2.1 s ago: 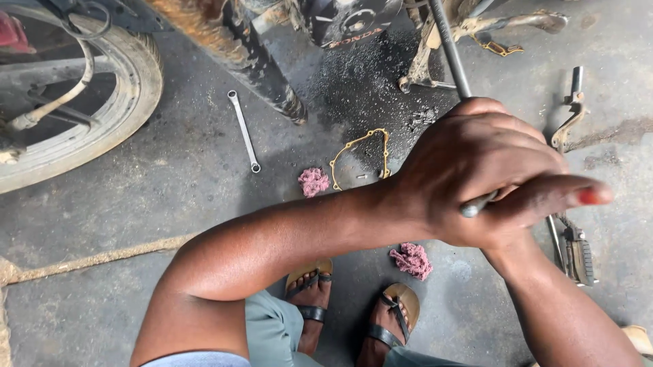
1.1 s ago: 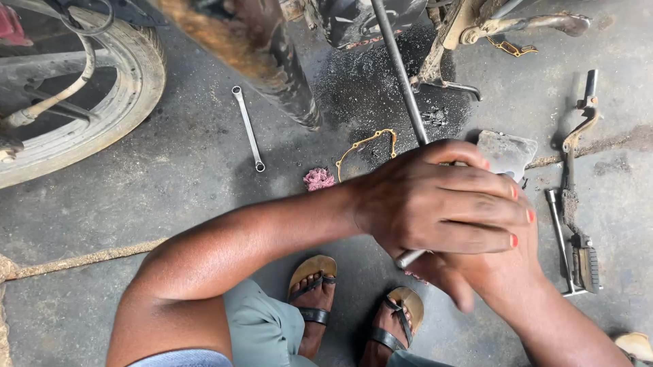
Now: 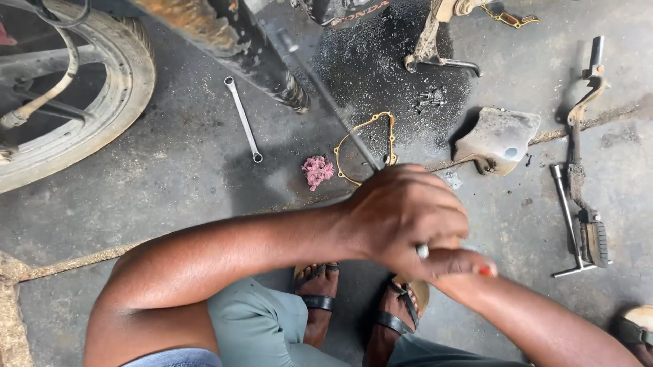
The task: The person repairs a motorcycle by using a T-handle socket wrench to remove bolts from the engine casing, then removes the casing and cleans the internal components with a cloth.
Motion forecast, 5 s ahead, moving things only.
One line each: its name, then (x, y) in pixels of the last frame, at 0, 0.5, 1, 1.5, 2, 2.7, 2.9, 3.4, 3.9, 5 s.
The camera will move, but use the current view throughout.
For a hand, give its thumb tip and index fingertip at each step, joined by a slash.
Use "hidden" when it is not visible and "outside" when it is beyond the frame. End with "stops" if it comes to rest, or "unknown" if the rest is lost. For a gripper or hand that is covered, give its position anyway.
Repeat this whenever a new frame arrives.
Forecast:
T-handle socket wrench: (344, 122) (355, 96) (335, 92) (328, 112) (345, 85) (328, 84) (326, 84) (394, 106) (448, 123) (464, 120)
left hand: (474, 270)/(426, 241) (435, 244)/(433, 206) (418, 211)/(397, 209) (486, 295)/(426, 257) (472, 267)/(433, 227) (413, 222)/(411, 214) (419, 207)/(415, 204) (447, 229)/(477, 146) (427, 124)/(425, 70) (440, 130)/(424, 67)
right hand: (383, 246)/(390, 218) (369, 209)/(385, 193) (335, 210)/(354, 206) (467, 268)/(425, 257) (346, 225)/(365, 222) (344, 213)/(350, 199) (343, 209)/(351, 189) (413, 193)/(416, 180) (447, 163)/(444, 167) (460, 141)/(455, 156)

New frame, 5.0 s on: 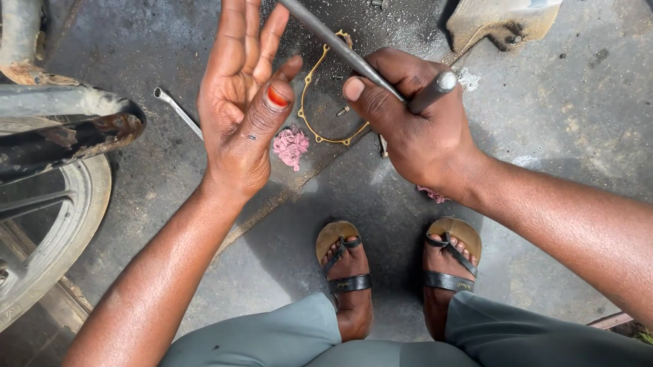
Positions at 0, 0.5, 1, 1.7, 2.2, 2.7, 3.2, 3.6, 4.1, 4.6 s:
T-handle socket wrench: (342, 49) (333, 51) (299, 40) (267, 94) (275, 79) (283, 77) (238, 87) (256, 66) outside outside
left hand: (284, 103)/(234, 9) (343, 190)/(269, 39) (469, 126)/(421, 128) (430, 184)/(414, 139) (401, 196)/(393, 141) (387, 194)/(400, 150) (363, 198)/(357, 182) (415, 171)/(373, 161) (379, 164)/outside (353, 301)/(260, 68)
right hand: (347, 88)/(363, 106) (350, 102)/(382, 102) (336, 157)/(339, 133) (327, 209)/(326, 181) (328, 194)/(328, 164) (331, 194)/(331, 164) (286, 216)/(291, 192) (320, 186)/(328, 182) (411, 58)/(423, 106) (371, 88)/(425, 79)

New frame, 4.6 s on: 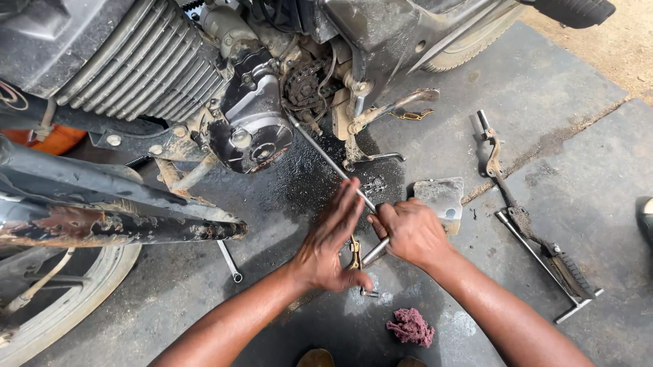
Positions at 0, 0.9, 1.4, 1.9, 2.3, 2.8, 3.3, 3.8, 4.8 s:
T-handle socket wrench: (339, 170) (354, 173) (399, 257) (384, 289) stops
larger pink cotton rag: (410, 327) (410, 327) (410, 327) (410, 327) (414, 276) (410, 277) (410, 288) (412, 285) (433, 268)
left hand: (369, 286)/(356, 194) (408, 266)/(394, 201) (284, 286)/(295, 260) (296, 273)/(300, 243) (302, 262)/(305, 242) (400, 365)/(410, 244) outside/(431, 278) (400, 352)/(405, 276) (306, 177)/(310, 125)
right hand: (369, 220)/(390, 221) (394, 235)/(399, 235) (426, 247)/(432, 265) (412, 291)/(410, 287) (418, 280)/(418, 268) (425, 298)/(403, 271) (419, 295)/(397, 272) (421, 289)/(401, 268) (335, 136)/(334, 129)

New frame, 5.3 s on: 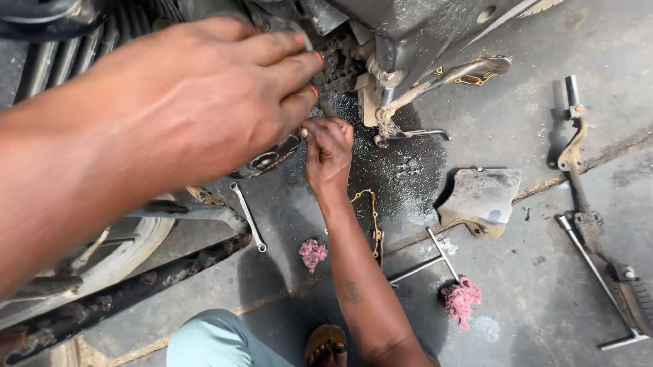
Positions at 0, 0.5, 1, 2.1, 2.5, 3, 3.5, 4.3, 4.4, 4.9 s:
left hand: (258, 115)/(299, 86) (299, 99)/(333, 72) (250, 70)/(267, 53) (260, 70)/(278, 53) (263, 59)/(273, 45) (254, 66)/(274, 57) (260, 67)/(274, 51) (258, 62)/(266, 45) (257, 61)/(265, 44) (272, 59)/(264, 45)
right hand: (307, 134)/(304, 123) (310, 131)/(315, 124) (311, 129)/(306, 115) (311, 128)/(311, 118) (306, 118)/(309, 115) (311, 122)/(309, 116) (304, 125)/(306, 118) (307, 125)/(306, 118) (307, 121)/(305, 112) (296, 103)/(299, 94)

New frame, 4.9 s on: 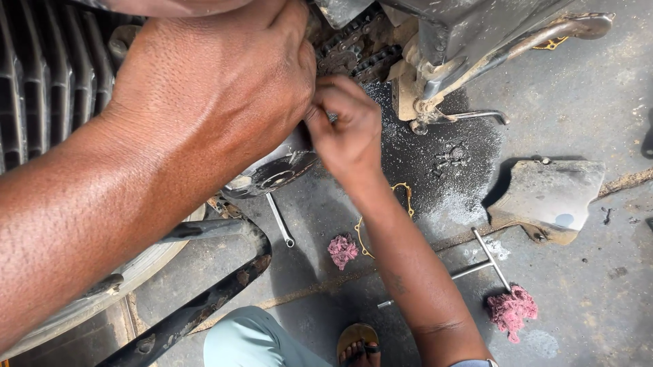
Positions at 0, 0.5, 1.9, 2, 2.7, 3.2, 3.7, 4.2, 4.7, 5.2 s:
small pink cotton rag: (343, 251) (343, 251) (343, 251) (343, 251) (337, 228) (540, 246) (580, 195) (469, 239) (419, 247) (327, 280)
larger pink cotton rag: (511, 310) (511, 310) (481, 307) (466, 316) (440, 355) (448, 365) stops
grey metal sprocket cover: (548, 199) (548, 199) (548, 199) (548, 199) (548, 199) (548, 199) (521, 188) (395, 236) (336, 268) (310, 246)
left hand: (261, 68)/(250, 49) (262, 52)/(253, 38) (388, 323)/(396, 298) (388, 299)/(395, 275) (330, 231)/(331, 219) (419, 332)/(430, 293) (352, 285)/(358, 264) (360, 253)/(363, 224) (343, 249)/(352, 245) (316, 224)/(329, 223)
right hand: (303, 105)/(305, 96) (306, 100)/(302, 87) (472, 318)/(475, 291) (462, 336)/(460, 313) (444, 360)/(447, 353) (545, 238)/(537, 235) (563, 178)/(568, 192) (457, 221)/(458, 222) (418, 240)/(416, 222) (337, 285)/(322, 292)

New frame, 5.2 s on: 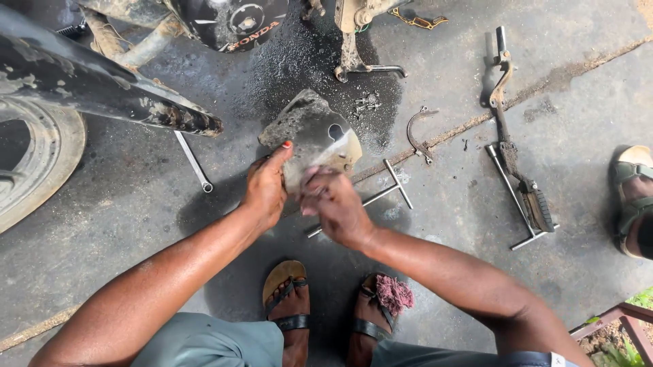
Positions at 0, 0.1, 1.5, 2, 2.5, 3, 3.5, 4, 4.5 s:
small pink cotton rag: (314, 187) (314, 192) (398, 215) (398, 215) (398, 215) (398, 215) (398, 215) (433, 227) (444, 231)
grey metal sprocket cover: (309, 138) (302, 136) (347, 191) (333, 180) (295, 184) (289, 183) (285, 188) (284, 190) (294, 197)
curved metal chain guide: (410, 131) (410, 131) (410, 131) (410, 131) (407, 127) (437, 121) (428, 169) stops
left hand: (287, 148)/(296, 151) (281, 145)/(286, 150) (318, 202)/(319, 183) (331, 225)/(296, 151) (301, 222)/(266, 163) (291, 223)/(260, 165) (289, 227)/(259, 166) (286, 230)/(257, 168) (291, 231)/(277, 175)
right hand: (313, 206)/(304, 206) (321, 221)/(308, 218) (383, 190)/(371, 190) (331, 192)/(334, 194) (415, 151)/(406, 142) (435, 153)/(439, 149) (407, 215)/(401, 191) (425, 221)/(435, 217) (427, 191)/(431, 184)

